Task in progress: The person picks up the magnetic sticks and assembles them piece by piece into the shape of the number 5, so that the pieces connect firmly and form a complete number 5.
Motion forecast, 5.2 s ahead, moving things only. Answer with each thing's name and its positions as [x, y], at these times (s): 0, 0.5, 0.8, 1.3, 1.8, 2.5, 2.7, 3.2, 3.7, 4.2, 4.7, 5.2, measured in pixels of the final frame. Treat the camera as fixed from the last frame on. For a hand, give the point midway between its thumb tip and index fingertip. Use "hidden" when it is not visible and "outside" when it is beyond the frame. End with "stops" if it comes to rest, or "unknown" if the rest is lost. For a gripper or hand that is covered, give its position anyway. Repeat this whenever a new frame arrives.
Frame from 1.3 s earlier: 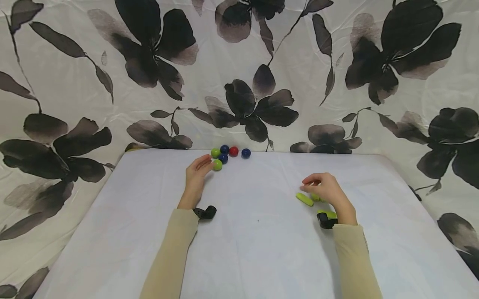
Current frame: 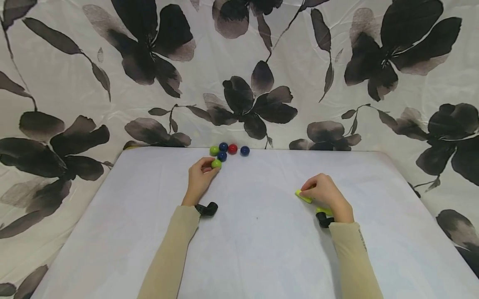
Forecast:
green magnetic ball: [216, 164] [223, 176] [229, 185] [237, 194] stops
lime magnetic stick: [303, 196] [304, 197] [304, 196] [303, 196] [303, 197] [281, 185] [275, 184] [262, 180] [257, 190] [253, 193] stops
left hand: [210, 163] [217, 175] [223, 183] [231, 193] stops
right hand: [293, 192] [293, 192] [292, 192] [293, 193] [293, 194] [271, 185] [264, 182] [252, 178] [247, 187] [245, 192] [247, 194] [250, 192]

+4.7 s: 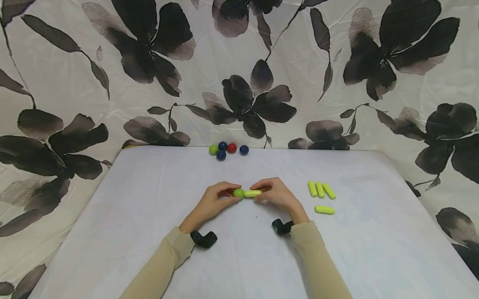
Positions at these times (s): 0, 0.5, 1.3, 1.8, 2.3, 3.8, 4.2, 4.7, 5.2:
blue magnetic ball: [244, 149] [244, 149] [244, 149] [244, 149] [244, 149] [244, 149] [243, 151] [249, 144] [268, 153]
right hand: [246, 193] [249, 191] [252, 190] [252, 191] [253, 191] [238, 147] [235, 151] [241, 144] [258, 152]

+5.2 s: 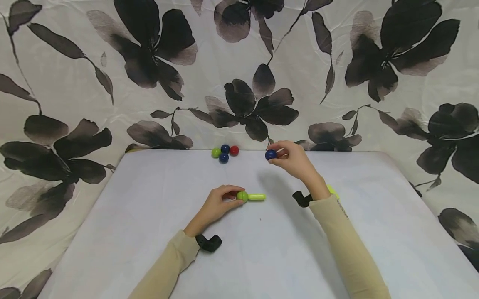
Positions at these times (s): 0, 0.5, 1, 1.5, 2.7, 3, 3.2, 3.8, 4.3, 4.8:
blue magnetic ball: [271, 155] [273, 187] [271, 196] stops
lime magnetic stick: [329, 212] [329, 212] [329, 212] [329, 212] [329, 212] [329, 212] [329, 212] [328, 212] [328, 213] [314, 199]
right hand: [261, 155] [264, 187] [261, 197] [261, 197] [275, 192] [297, 191] [312, 194] [321, 213] [321, 213] [307, 199]

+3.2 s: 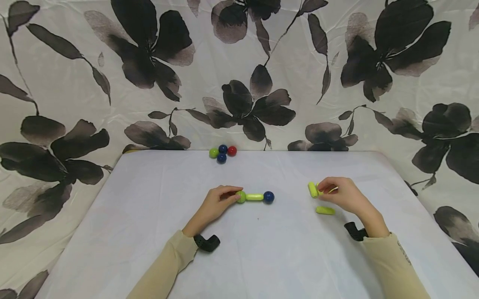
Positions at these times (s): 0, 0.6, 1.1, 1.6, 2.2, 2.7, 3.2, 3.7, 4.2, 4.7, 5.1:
lime magnetic stick: [325, 210] [325, 211] [325, 212] [311, 198] [282, 180] [253, 191] [243, 211] stops
right hand: [310, 193] [319, 212] [318, 212] [305, 199] [275, 180] [247, 189] [238, 209] [236, 209] [236, 209] [259, 183] [263, 186]

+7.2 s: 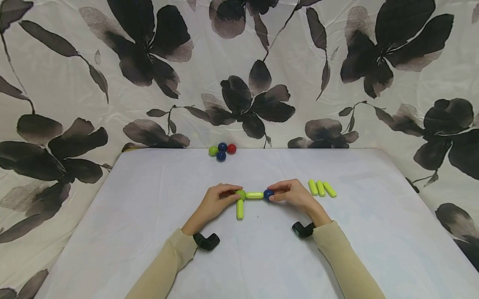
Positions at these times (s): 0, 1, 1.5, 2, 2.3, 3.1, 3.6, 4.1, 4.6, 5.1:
blue magnetic ball: [221, 156] [221, 156] [221, 156] [221, 156] [221, 156] [230, 155] [246, 147] [265, 155] [261, 188] [253, 208]
right hand: [262, 193] [261, 188] [244, 163] [217, 151] [214, 154] [221, 158] [237, 149] [256, 156] [252, 188] [242, 207]

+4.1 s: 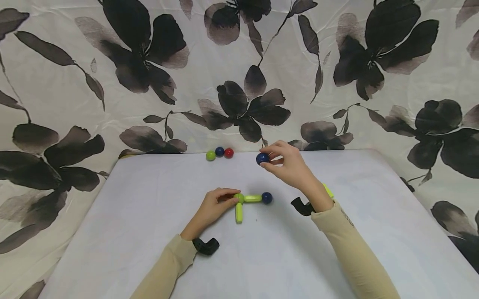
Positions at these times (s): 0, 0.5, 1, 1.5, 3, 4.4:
blue magnetic ball: [263, 159] [259, 191] [252, 212] [247, 223] [242, 226] [240, 227]
right hand: [253, 159] [250, 192] [241, 211] [239, 223] [233, 230] [233, 230]

